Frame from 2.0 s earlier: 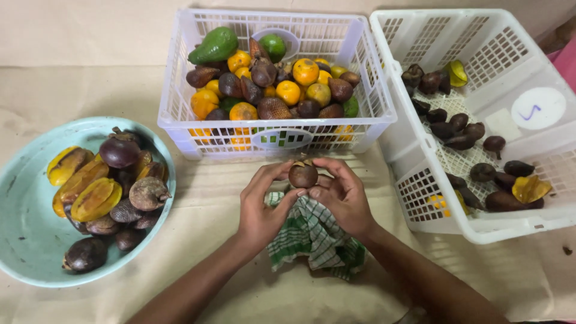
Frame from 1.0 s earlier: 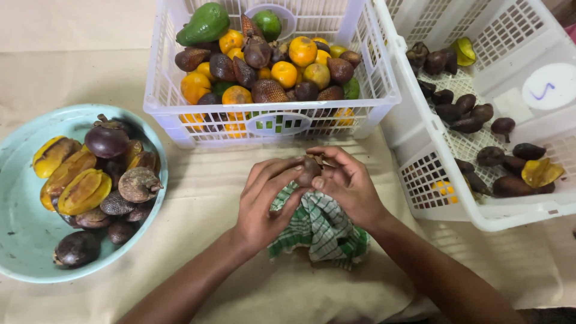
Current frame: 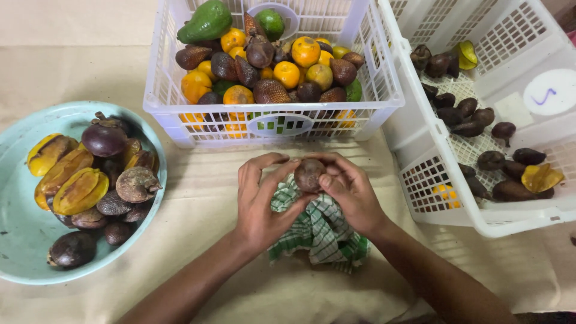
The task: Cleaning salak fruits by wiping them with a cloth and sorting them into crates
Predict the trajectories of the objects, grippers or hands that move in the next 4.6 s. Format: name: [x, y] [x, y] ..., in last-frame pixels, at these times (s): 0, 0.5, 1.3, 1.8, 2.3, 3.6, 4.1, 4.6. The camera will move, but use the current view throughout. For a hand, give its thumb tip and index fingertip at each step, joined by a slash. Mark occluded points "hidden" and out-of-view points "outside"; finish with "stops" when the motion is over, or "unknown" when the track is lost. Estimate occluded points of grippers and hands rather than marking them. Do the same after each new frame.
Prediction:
round brown mangosteen: [310, 175] [309, 180] [304, 186] [309, 187] [306, 181] [304, 187] stops
left hand: [312, 191]/[297, 161] [309, 195]/[300, 164] [309, 198]/[299, 167] [317, 200]/[305, 165] [308, 194]/[286, 174] [311, 202]/[300, 157] [309, 202]/[298, 169] [314, 215]/[294, 164]
right hand: [322, 176]/[310, 155] [318, 189]/[313, 152] [316, 192]/[308, 157] [321, 179]/[307, 177] [315, 200]/[314, 157] [317, 192]/[306, 166] [327, 192]/[317, 168] [317, 202]/[307, 175]

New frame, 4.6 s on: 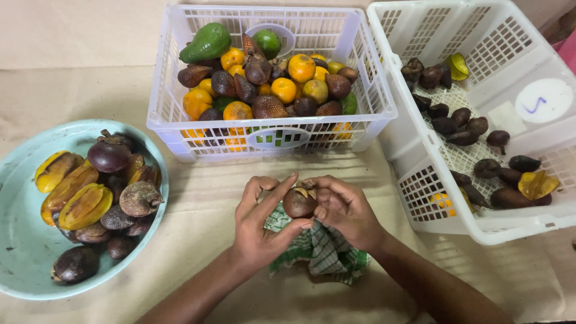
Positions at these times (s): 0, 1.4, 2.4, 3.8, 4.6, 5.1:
round brown mangosteen: [300, 202] [302, 194] [324, 141] [308, 49] stops
left hand: [311, 225]/[290, 175] [313, 217]/[291, 177] [312, 210]/[305, 193] [319, 237]/[319, 214] stops
right hand: [313, 213]/[304, 186] [316, 211]/[307, 181] [321, 157]/[335, 125] [466, 51]/[451, 39] [505, 157]/[484, 153] [529, 167]/[508, 160]

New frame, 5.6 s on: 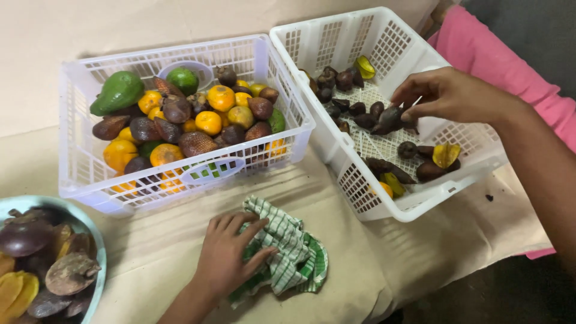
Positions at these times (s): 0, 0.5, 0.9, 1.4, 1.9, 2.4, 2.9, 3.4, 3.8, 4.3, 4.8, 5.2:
dark pointed salak fruit: [391, 119] [246, 255] [224, 231] [234, 211] [245, 215] [245, 217] [212, 197] [231, 201] [231, 203] [242, 213] [244, 215] [236, 207]
green and white checked cloth: [281, 251] [281, 251] [281, 251] [281, 251] [281, 251] [281, 251] [269, 249] [263, 254] [262, 254] [266, 255] [268, 257] [269, 239]
left hand: [277, 250]/[267, 221] [254, 257]/[260, 216] [249, 237]/[226, 214] [245, 227]/[231, 201] [243, 228]/[246, 206] [246, 231]/[245, 208] [218, 206]/[221, 195] [234, 213]/[236, 197] [231, 213]/[235, 195] [244, 223]/[253, 204] [241, 220]/[252, 205] [238, 218]/[240, 196]
right hand: [404, 118]/[392, 106] [271, 246]/[252, 235] [249, 243]/[233, 195] [243, 221]/[239, 204] [247, 234]/[243, 200] [246, 242]/[247, 203] [256, 200]/[257, 202] [245, 226]/[244, 215] [252, 217]/[247, 211] [259, 206]/[252, 203] [258, 214]/[249, 208] [271, 195]/[269, 193]

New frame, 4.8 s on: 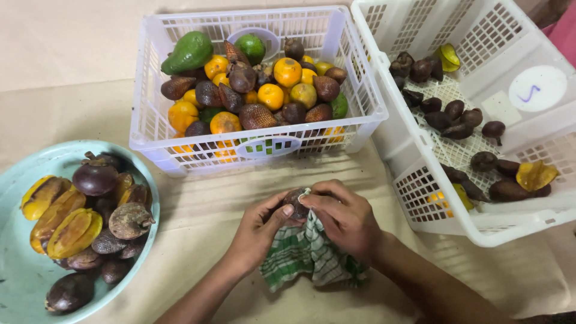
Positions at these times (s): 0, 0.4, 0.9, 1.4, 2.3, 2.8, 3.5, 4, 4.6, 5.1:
dark pointed salak fruit: [298, 203] [292, 193] [292, 192] [292, 191] [303, 208] [294, 196] [304, 202] [298, 200] [295, 203] [301, 201]
green and white checked cloth: [311, 249] [316, 232] [305, 243] [304, 244] [311, 246] [304, 242] [317, 237] [316, 238] [304, 246] [303, 245]
left hand: [292, 207]/[303, 193] [288, 204]/[292, 181] [295, 215]/[292, 182] [292, 212]/[293, 182] [302, 232]/[302, 196] [294, 217]/[292, 184] [305, 223]/[300, 190] [301, 221]/[295, 188] [287, 225]/[299, 192] [292, 224]/[301, 193]
right hand: [312, 204]/[304, 197] [331, 187]/[329, 185] [312, 202]/[302, 197] [313, 207]/[301, 203] [314, 202]/[312, 197] [319, 219]/[313, 216] [324, 183]/[321, 180] [323, 194]/[321, 188] [305, 222]/[296, 216] [302, 217]/[296, 209]

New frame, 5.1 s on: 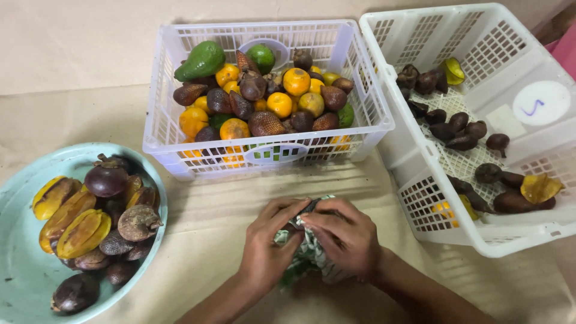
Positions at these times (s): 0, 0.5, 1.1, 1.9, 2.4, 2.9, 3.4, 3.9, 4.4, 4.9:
dark pointed salak fruit: [309, 207] [307, 207] [301, 210] [303, 208] [302, 202] [300, 201] [300, 200] [299, 205] [300, 206] [290, 197]
green and white checked cloth: [310, 251] [316, 249] [319, 249] [321, 247] [317, 248] [308, 253] [309, 250] [319, 248] [320, 245] [313, 247]
left hand: [299, 230]/[310, 200] [294, 225]/[307, 197] [293, 220]/[304, 195] [303, 223]/[300, 196] [298, 219]/[297, 196] [294, 217]/[297, 196] [293, 219]/[295, 192] [305, 221]/[295, 192] [302, 220]/[296, 195] [287, 214]/[281, 196]
right hand: [310, 223]/[305, 215] [313, 213]/[307, 208] [318, 199]/[314, 193] [321, 202]/[316, 197] [320, 214]/[315, 208] [311, 222]/[305, 215] [305, 220]/[300, 211] [311, 205]/[309, 198] [319, 196]/[317, 190] [319, 230]/[308, 193]

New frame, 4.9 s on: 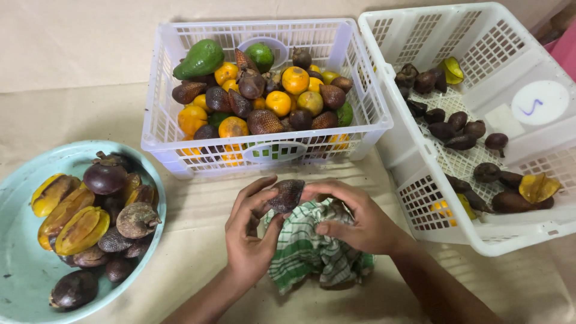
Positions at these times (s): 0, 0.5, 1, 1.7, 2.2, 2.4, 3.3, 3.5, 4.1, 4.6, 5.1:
dark pointed salak fruit: [287, 195] [305, 201] [299, 201] [303, 201] [301, 203] [303, 198] [125, 191] [111, 190] [125, 191] stops
left hand: [284, 212]/[278, 194] [302, 222]/[286, 186] [291, 217]/[287, 199] [298, 214]/[288, 196] [293, 216]/[287, 208] [305, 224]/[292, 209] [312, 264]/[317, 247] [316, 261]/[322, 249] [326, 274]/[324, 243] [336, 275]/[328, 246] [338, 276]/[330, 246]
right hand: [316, 227]/[305, 191] [313, 211]/[318, 199] [302, 218]/[299, 188] [307, 212]/[305, 178] [303, 220]/[302, 185] [305, 213]/[304, 183] [137, 202]/[115, 179] [118, 198]/[100, 181] [300, 12]/[289, 17] [480, 133]/[478, 138] [466, 130]/[449, 119]

